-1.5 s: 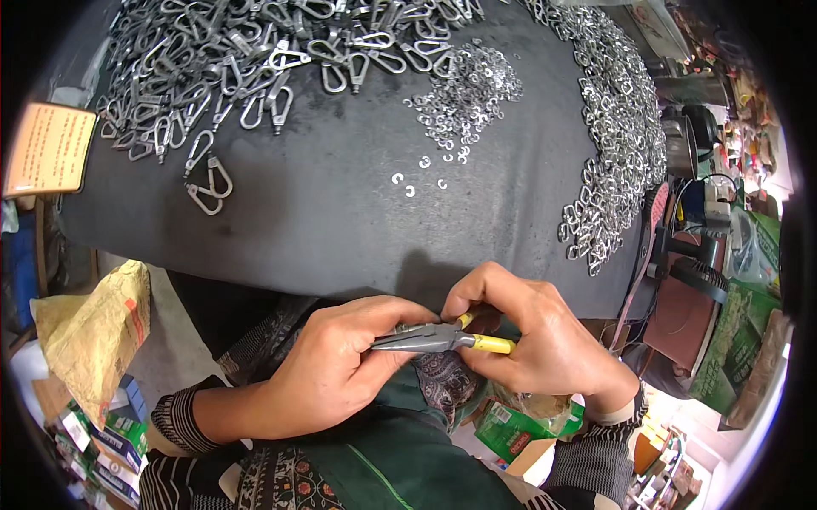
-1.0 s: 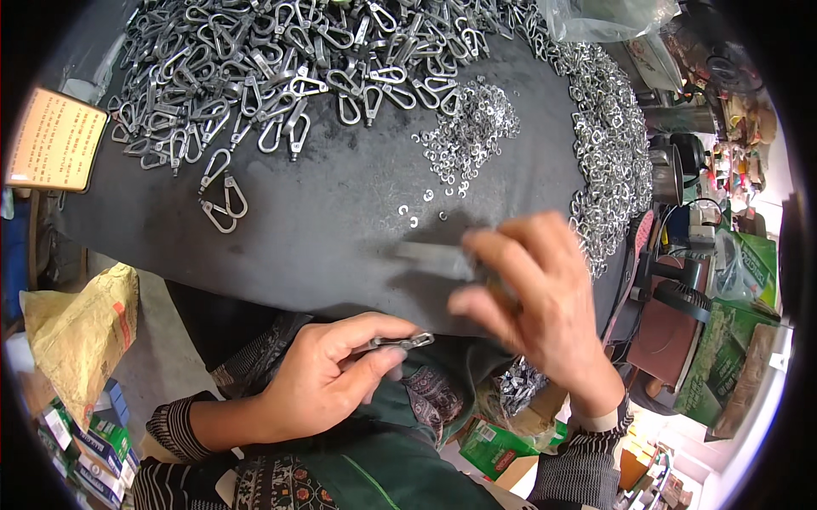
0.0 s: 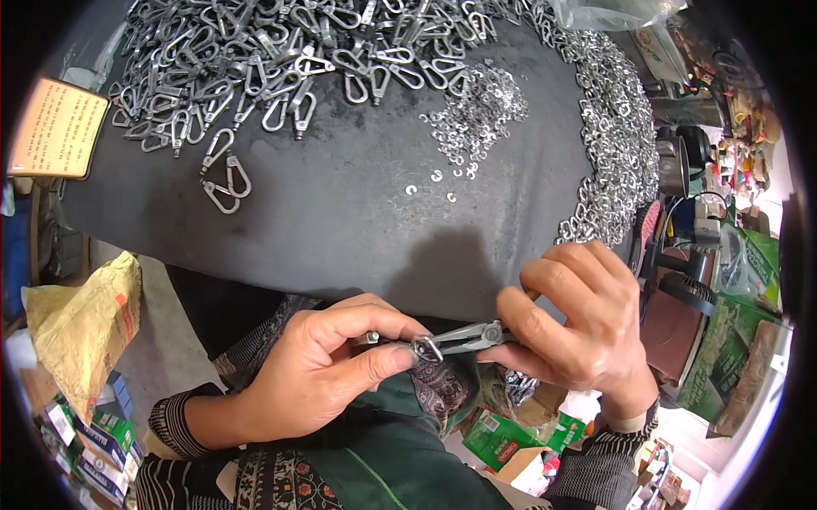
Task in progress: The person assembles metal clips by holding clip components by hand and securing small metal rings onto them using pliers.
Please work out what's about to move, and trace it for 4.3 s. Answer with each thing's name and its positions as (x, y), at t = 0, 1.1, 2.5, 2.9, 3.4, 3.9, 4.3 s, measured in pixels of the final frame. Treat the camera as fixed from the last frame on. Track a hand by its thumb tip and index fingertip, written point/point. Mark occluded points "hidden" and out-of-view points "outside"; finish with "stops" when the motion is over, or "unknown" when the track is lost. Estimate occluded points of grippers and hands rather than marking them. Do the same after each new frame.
yellow-handled needle-nose pliers: (488, 335) (471, 321) (482, 246) (486, 252) (496, 334) (532, 362) (630, 265)
silver snap hook: (370, 339) (400, 341) (401, 373) (391, 356) (425, 343) (468, 353) hidden
silver snap hook: (218, 148) (218, 148) (218, 148) (218, 148) (218, 148) (218, 148) (263, 196)
metal swivel D-ring: hidden (427, 331) (420, 373) (414, 357) (448, 343) (489, 357) hidden
small C-shaped metal ring: (411, 190) (411, 190) (438, 227) (444, 235) hidden hidden hidden
left hand: (410, 355)/(425, 337) (396, 352)/(414, 322) (401, 387)/(419, 367) (392, 368)/(406, 351) (424, 346)/(435, 338) (427, 293)/(422, 238) (322, 99)/(311, 86)
right hand: (490, 344)/(519, 305) (439, 337)/(438, 321) (485, 269)/(508, 252) (490, 271)/(513, 251) (491, 347)/(517, 310) (520, 370)/(549, 346) (619, 277)/(634, 259)

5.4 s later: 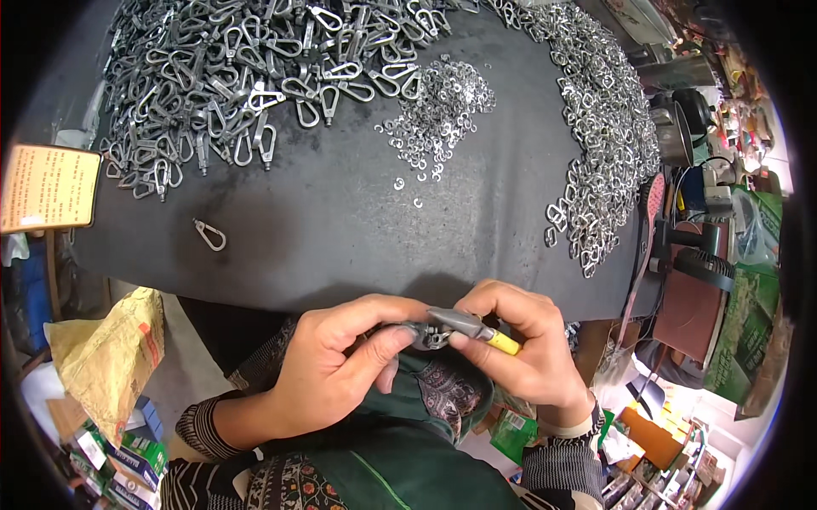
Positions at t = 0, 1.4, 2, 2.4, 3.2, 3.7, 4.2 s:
yellow-handled needle-nose pliers: (472, 328) (473, 226) (484, 355) (541, 303) (434, 363) (459, 242) (461, 314)
silver snap hook: (408, 333) (379, 366) (400, 357) hidden hidden hidden hidden
silver snap hook: hidden hidden hidden (319, 357) (390, 373) (394, 382) (372, 368)
metal swivel D-ring: (435, 338) (406, 364) (428, 360) hidden hidden hidden hidden
metal swivel D-ring: hidden hidden hidden hidden hidden (418, 378) (394, 366)
small C-shaped metal ring: (398, 184) (398, 184) (398, 184) (398, 184) (398, 184) (417, 222) (398, 319)
left hand: (407, 327)/(424, 305) (380, 370)/(396, 352) (405, 364)/(422, 355) (337, 366)/(352, 330) (402, 365)/(425, 349) (397, 393)/(407, 371) (365, 378)/(384, 361)
right hand: (454, 339)/(456, 319) (480, 241)/(501, 219) (482, 370)/(507, 339) (538, 311)/(550, 296) (440, 368)/(444, 343) (464, 262)/(482, 235) (465, 332)/(489, 293)

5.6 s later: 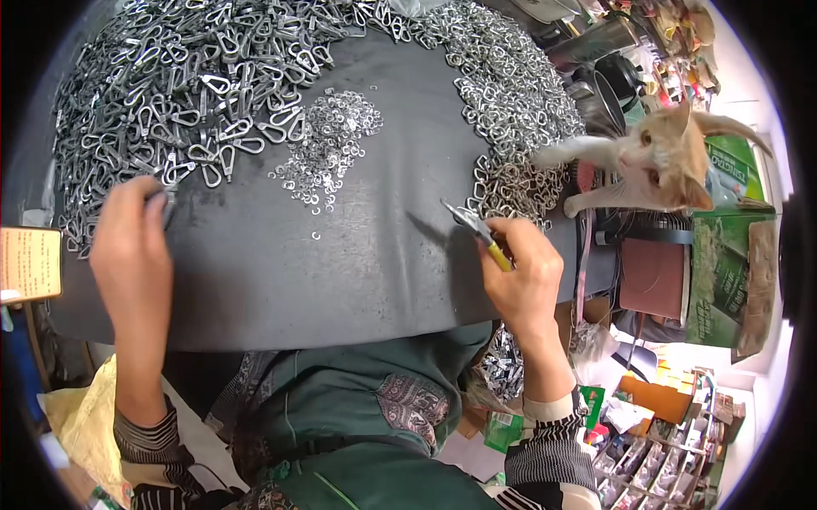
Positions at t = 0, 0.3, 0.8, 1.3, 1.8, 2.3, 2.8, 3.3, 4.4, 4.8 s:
yellow-handled needle-nose pliers: (480, 229) (463, 221) (414, 278) (384, 232) (367, 211) (360, 205) (379, 316) (401, 309) (397, 289) (380, 202)
silver snap hook: (163, 204) (112, 259) (308, 332) (323, 361) (317, 380) (311, 377) (301, 348) (315, 350) (309, 333) (278, 297)
metal swivel D-ring: hidden hidden (347, 313) (352, 356) (350, 375) (345, 375) (333, 342) (346, 347) (341, 327) (302, 283)
left hand: (154, 197)/(150, 187) (97, 249)/(110, 220) (314, 336)/(332, 303) (337, 371)/(350, 362) (336, 393)/(349, 373) (329, 392)/(339, 372) (316, 352)/(328, 338) (330, 356)/(345, 341) (324, 343)/(330, 322) (289, 306)/(290, 269)
right hand: (480, 249)/(488, 233) (472, 227)/(476, 216) (350, 320)/(366, 294) (384, 260)/(396, 216) (388, 220)/(374, 189) (387, 204)/(364, 180) (381, 326)/(386, 286) (401, 331)/(410, 288) (397, 317)/(405, 278) (391, 221)/(404, 199)

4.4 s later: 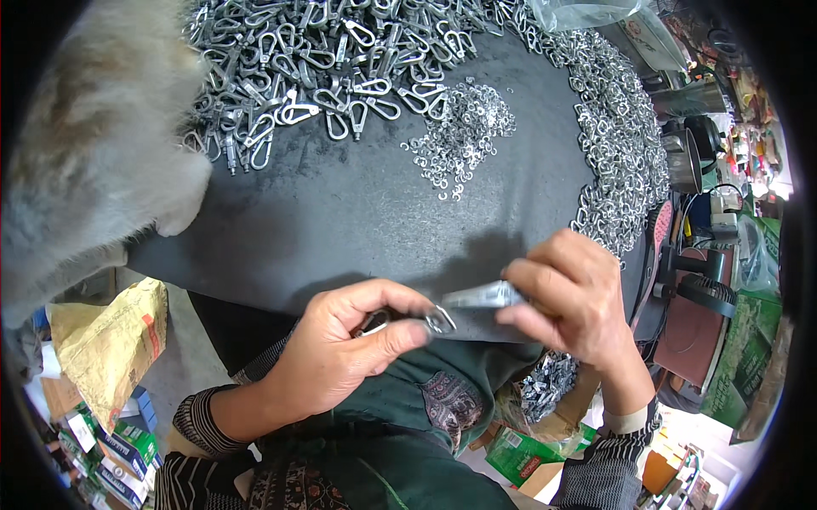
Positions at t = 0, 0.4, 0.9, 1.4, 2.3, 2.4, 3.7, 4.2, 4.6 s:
yellow-handled needle-nose pliers: (503, 295) (498, 204) (486, 255) (465, 246) (467, 244) (467, 244) (490, 354) (499, 339) (498, 347)
silver snap hook: (408, 320) (382, 275) (337, 233) (340, 259) (370, 374) (369, 375) (407, 366) (436, 352) (441, 361)
metal swivel D-ring: (439, 320) (409, 265) (364, 227) (368, 253) (398, 377) (397, 379) (436, 366) (463, 351) (465, 357)
left hand: (419, 333)/(426, 312) (392, 287)/(397, 248) (344, 253)/(350, 214) (356, 272)/(364, 251) (381, 393)/(385, 374) (384, 393)/(388, 374) (417, 373)/(427, 365) (448, 363)/(457, 349) (451, 369)/(453, 357)
right hand: (495, 322)/(514, 287) (503, 226)/(524, 209) (496, 276)/(509, 243) (473, 267)/(487, 233) (479, 266)/(486, 231) (481, 264)/(489, 230) (485, 368)/(513, 334) (489, 357)/(520, 313) (492, 365)/(514, 328)

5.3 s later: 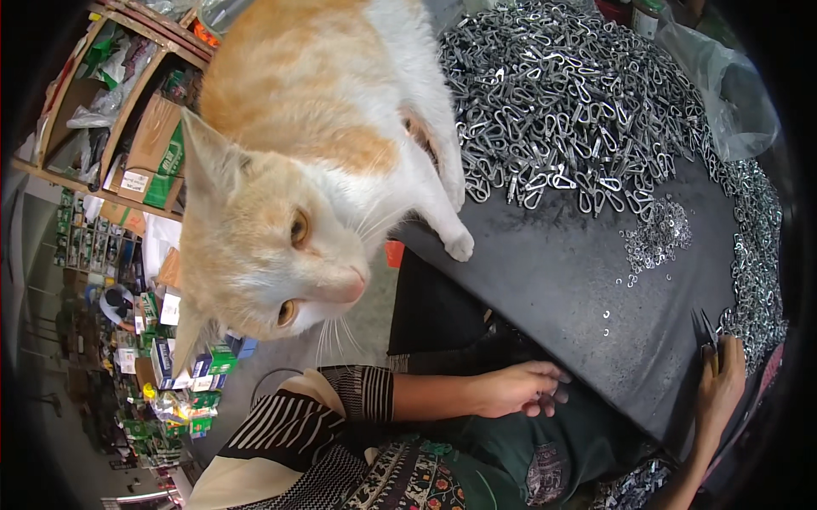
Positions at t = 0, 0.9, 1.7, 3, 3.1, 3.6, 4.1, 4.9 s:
yellow-handled needle-nose pliers: (711, 339) (711, 352) (634, 392) (631, 335) (622, 355) (616, 397) (692, 351) (609, 396)
silver snap hook: hidden hidden (582, 380) (542, 383) (542, 369) (557, 378) hidden hidden
silver snap hook: hidden hidden hidden hidden hidden hidden (516, 359) (561, 387)
metal swivel D-ring: hidden hidden (603, 376) (559, 390) (560, 377) (575, 386) hidden hidden
small C-shaped metal ring: (606, 314) (606, 314) (606, 314) (599, 313) (586, 339) hidden hidden hidden
left hand: (553, 379)/(564, 384) (561, 424)/(573, 423) (578, 387)/(603, 363) (541, 390)/(556, 387) (541, 380)/(556, 379) (560, 381)/(572, 381) (516, 365)/(537, 354) (562, 391)/(578, 392)
right hand: (714, 352)/(722, 342) (714, 364)/(722, 352) (599, 381)/(610, 373) (630, 357)/(649, 328) (624, 374)/(646, 342) (612, 411)/(639, 385) (698, 366)/(706, 361) (589, 399)/(599, 389)

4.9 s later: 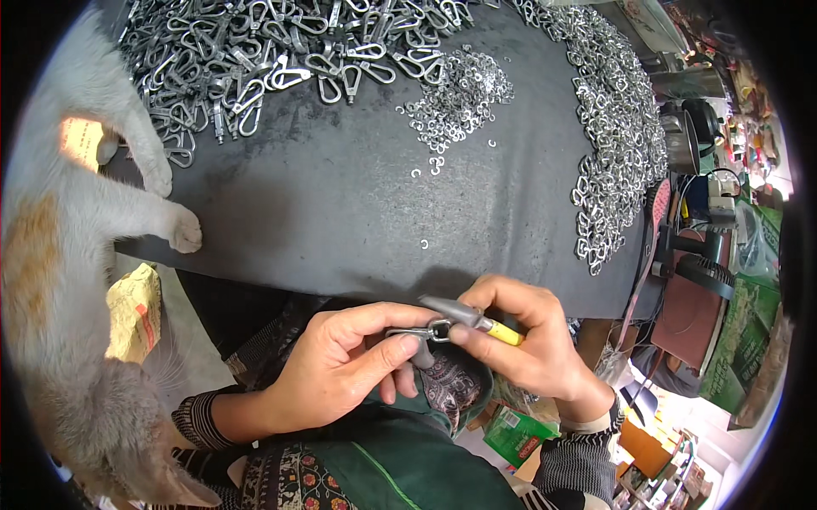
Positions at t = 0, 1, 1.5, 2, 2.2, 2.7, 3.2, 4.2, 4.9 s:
yellow-handled needle-nose pliers: (475, 319) (485, 304) (477, 337) (590, 196) (581, 163) (568, 207) (529, 265) (475, 226) (505, 246)
silver snap hook: (407, 333) (383, 328) (391, 344) hidden hidden hidden hidden hidden hidden
silver snap hook: hidden hidden hidden hidden (286, 71) (408, 309) (420, 286) (425, 371) (377, 410)
metal swivel D-ring: (440, 330) (412, 326) (418, 342) hidden hidden hidden hidden hidden hidden
metal swivel D-ring: hidden hidden hidden hidden hidden (530, 209) (447, 275) (453, 379) (398, 420)
left hand: (410, 339)/(433, 326) (387, 338)/(405, 320) (381, 315)/(396, 279) (297, 94)/(325, 56) (276, 85)/(295, 56) (416, 319)/(443, 289) (430, 299)/(445, 258) (435, 384)/(452, 373) (379, 424)/(404, 409)
right hand: (450, 334)/(457, 314) (488, 315)/(509, 277) (469, 353)/(498, 316) (587, 199)/(596, 193) (593, 174)/(599, 171) (533, 219)/(537, 209) (461, 279)/(471, 265) (481, 251)/(503, 221) (509, 270)/(524, 234)

